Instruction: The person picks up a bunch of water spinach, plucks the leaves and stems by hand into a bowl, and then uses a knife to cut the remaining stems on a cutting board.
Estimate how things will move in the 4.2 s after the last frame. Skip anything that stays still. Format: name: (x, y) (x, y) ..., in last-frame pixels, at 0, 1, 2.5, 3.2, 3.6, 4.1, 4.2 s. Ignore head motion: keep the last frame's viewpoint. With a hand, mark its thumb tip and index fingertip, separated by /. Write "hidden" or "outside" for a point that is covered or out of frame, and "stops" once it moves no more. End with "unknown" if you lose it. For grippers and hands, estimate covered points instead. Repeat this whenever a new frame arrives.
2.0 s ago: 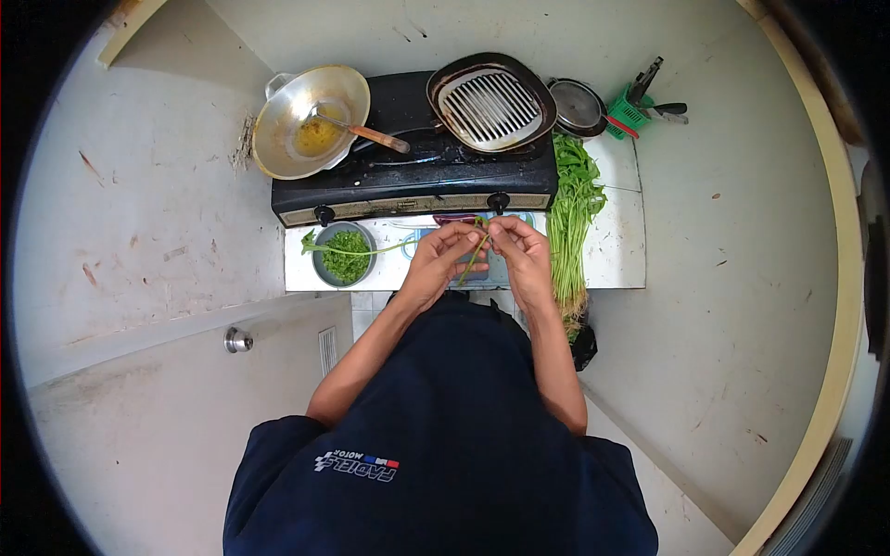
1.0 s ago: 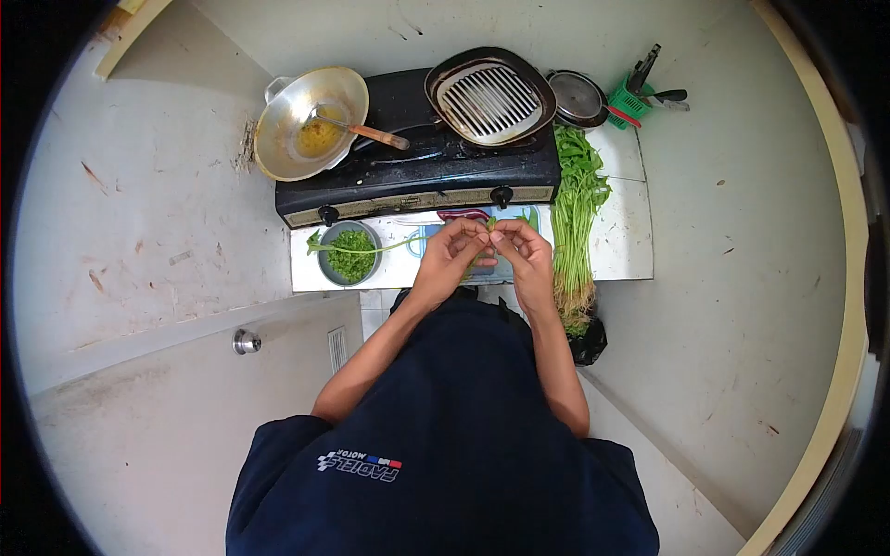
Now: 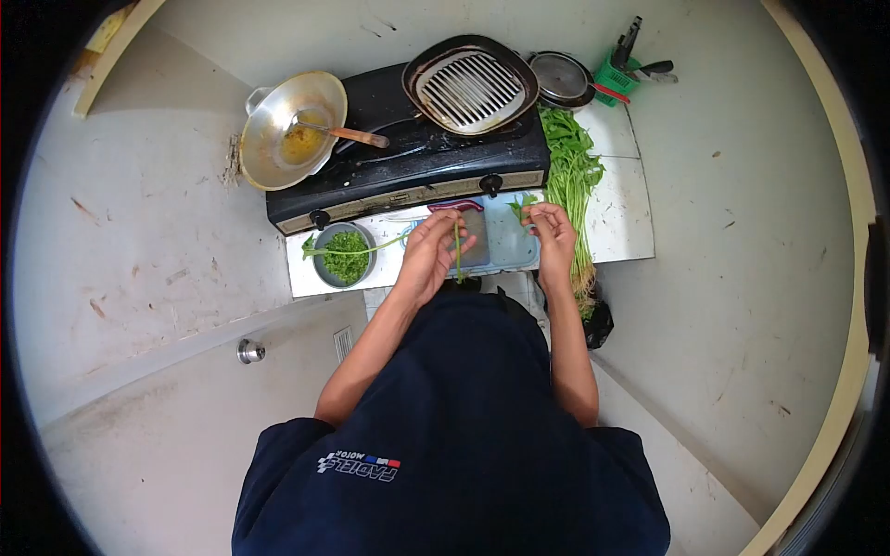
water spinach stalk: (458, 247) (433, 249) (386, 222) (383, 227) (392, 244) stops
water spinach stalk: (378, 247) (378, 247) (378, 247) (349, 253) (338, 258) (262, 245) (243, 242)
left hand: (452, 217)/(459, 214) (425, 217)/(432, 213) (311, 239)/(311, 239) (303, 243)/(299, 242) (316, 253)/(327, 257) (291, 268)/(305, 254) (282, 258)/(291, 241)
right hand: (533, 212)/(532, 208) (530, 227)/(532, 222) (450, 219)/(447, 213) (396, 252)/(388, 241) (375, 254)/(370, 248) (329, 258)/(323, 250) (320, 261)/(315, 254)

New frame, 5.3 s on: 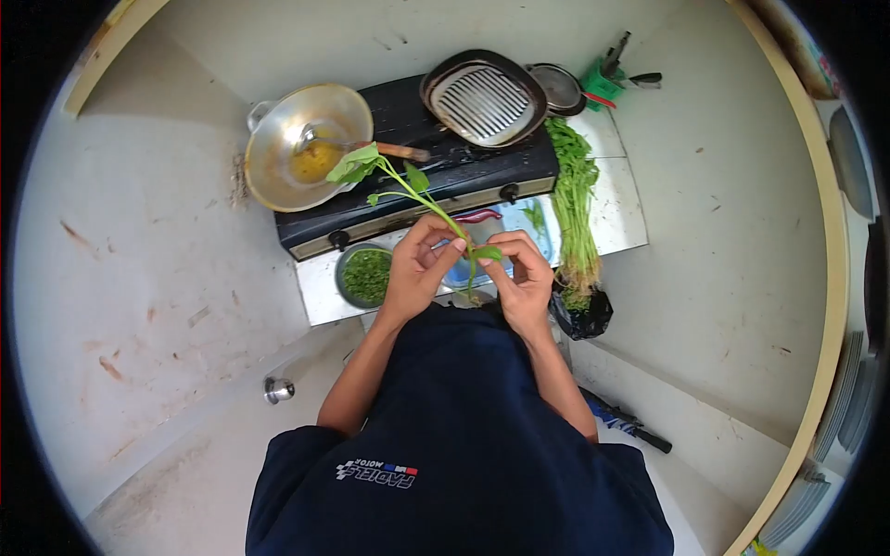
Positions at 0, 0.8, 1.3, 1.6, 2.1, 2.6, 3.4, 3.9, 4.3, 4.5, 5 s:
water spinach stalk: (448, 220) (545, 205) (493, 188) (478, 188) (470, 190) (518, 178) (543, 194) (509, 184) (498, 182) (490, 196) (485, 198)
left hand: (461, 246)/(459, 233) (562, 208)/(558, 202) (502, 182)/(501, 176) (482, 186)/(480, 169) (480, 193)/(478, 176) (528, 188)/(536, 184) (549, 199)/(552, 198) (510, 171)/(514, 168) (503, 170)/(505, 159) (495, 181)/(500, 171) (485, 186)/(495, 181)
right hand: (483, 259)/(486, 252) (595, 236)/(594, 232) (559, 229)/(557, 228) (542, 223)/(542, 216) (535, 242)/(537, 234) (552, 205)/(550, 197) (567, 208)/(563, 199) (574, 210)/(571, 204) (556, 232)/(554, 230) (550, 240)/(550, 238) (532, 251)/(537, 240)

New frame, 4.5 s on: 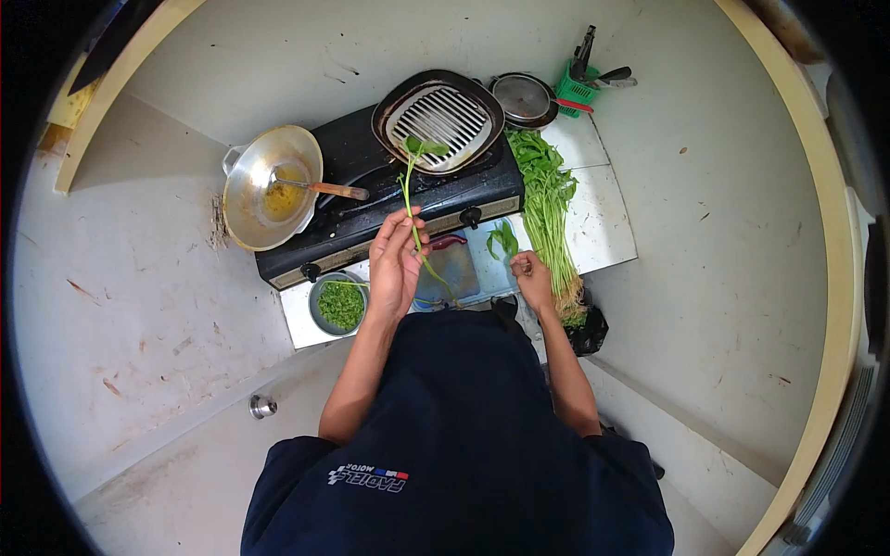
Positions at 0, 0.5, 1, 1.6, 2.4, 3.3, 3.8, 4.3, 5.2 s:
water spinach stalk: (414, 234) (408, 236) (433, 236) (437, 243) (434, 239) (415, 241) (486, 241) (496, 249) (475, 259)
left hand: (406, 222)/(415, 209) (397, 228)/(409, 222) (427, 231)/(431, 220) (432, 234)/(437, 226) (429, 233)/(435, 224) (411, 239)/(415, 231) (485, 243)/(483, 232) (489, 243)/(491, 237) (461, 244)/(465, 239)
right hand: (514, 264)/(514, 261) (495, 276)/(501, 264) (516, 238)/(514, 232) (514, 252)/(516, 246) (509, 252)/(509, 251) (494, 255)/(494, 250) (491, 238)/(490, 223) (503, 249)/(502, 240) (482, 258)/(477, 250)

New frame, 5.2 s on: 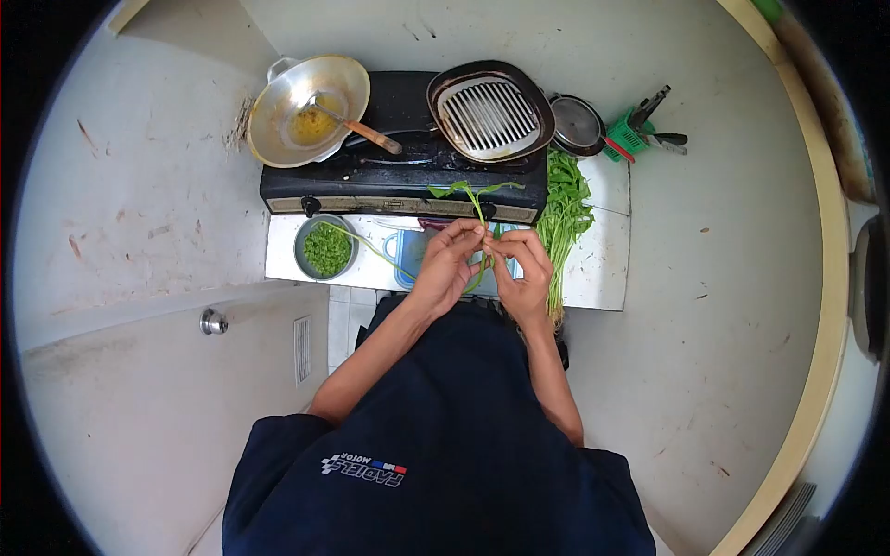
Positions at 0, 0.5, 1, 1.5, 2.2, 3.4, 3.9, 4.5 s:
water spinach stalk: (485, 250) (475, 248) (443, 224) (432, 219) (482, 244) (456, 232) (435, 241) (426, 236)
left hand: (478, 230)/(483, 227) (464, 233)/(470, 230) (434, 198)/(445, 190) (424, 200)/(436, 198) (482, 234)/(487, 231) (454, 206)/(465, 199) (431, 216)/(443, 202) (417, 216)/(427, 219)
right hand: (492, 251)/(492, 242) (482, 253)/(480, 243) (510, 263)/(514, 263) (502, 257)/(509, 252) (496, 223)/(495, 217) (510, 283)/(512, 286) (501, 261)/(505, 260) (481, 248)/(486, 244)

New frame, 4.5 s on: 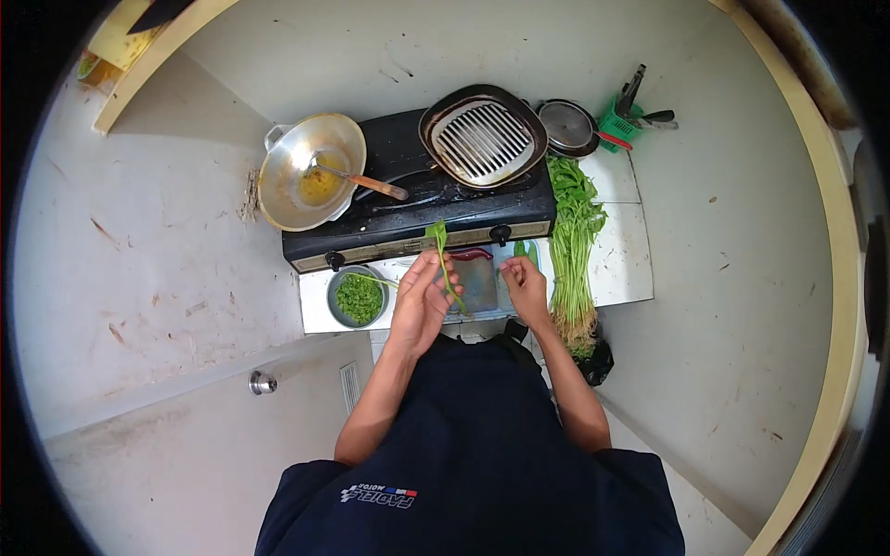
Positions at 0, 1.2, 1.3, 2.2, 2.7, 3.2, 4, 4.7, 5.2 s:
water spinach stalk: (445, 275) (511, 287) (517, 285) (524, 289) (516, 283) (513, 278) (517, 291) (512, 293) (498, 278)
left hand: (433, 259)/(443, 259) (507, 269)/(517, 268) (512, 267)/(520, 269) (532, 275)/(534, 272) (528, 273)/(531, 266) (520, 263)/(522, 258) (520, 263)/(524, 257) (514, 260)/(517, 254) (505, 261)/(508, 254)
right hand: (502, 271)/(506, 266) (529, 271)/(536, 257) (530, 273)/(537, 262) (591, 276)/(581, 270) (603, 264)/(597, 265) (591, 261)/(581, 256) (538, 266)/(534, 257) (526, 275)/(522, 265) (567, 264)/(569, 261)

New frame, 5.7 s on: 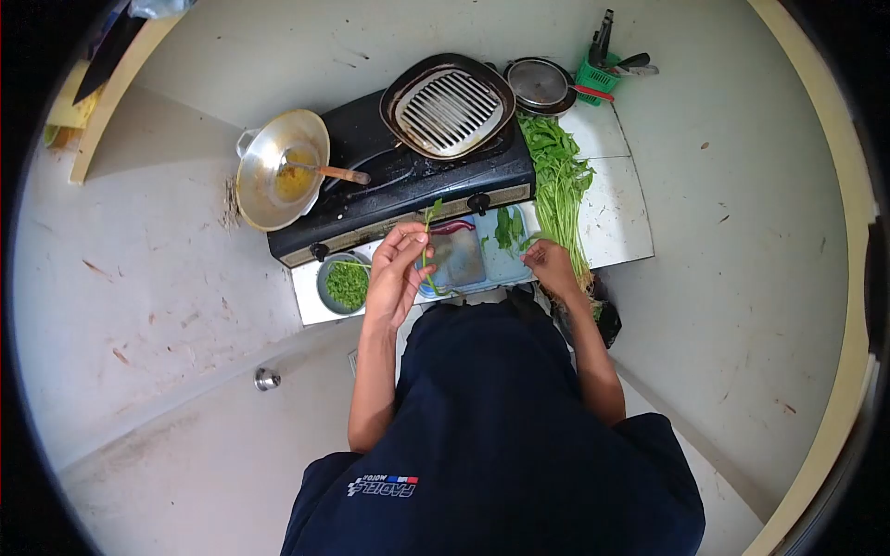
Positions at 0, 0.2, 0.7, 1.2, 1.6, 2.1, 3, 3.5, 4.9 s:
water spinach stalk: (363, 265) (363, 265) (363, 265) (363, 265) (363, 265) (363, 265) (363, 265) (363, 265) (327, 275)
water spinach stalk: (424, 257) (423, 270) (430, 271) (463, 260) (482, 266) (475, 262) (396, 272) (393, 272) (385, 269)
left hand: (422, 237)/(424, 230) (418, 248)/(419, 242) (426, 251)/(425, 243) (465, 238)/(463, 232) (483, 249)/(491, 240) (471, 241)/(477, 234) (360, 248)/(365, 239) (347, 257)/(348, 249) (305, 280)/(302, 274)
right hand: (523, 258)/(530, 256) (517, 238)/(525, 237) (507, 248)/(512, 237) (483, 245)/(481, 233) (499, 238)/(497, 233) (492, 240)/(494, 234) (482, 249)/(487, 245) (461, 285)/(449, 275) (430, 293)/(430, 282)

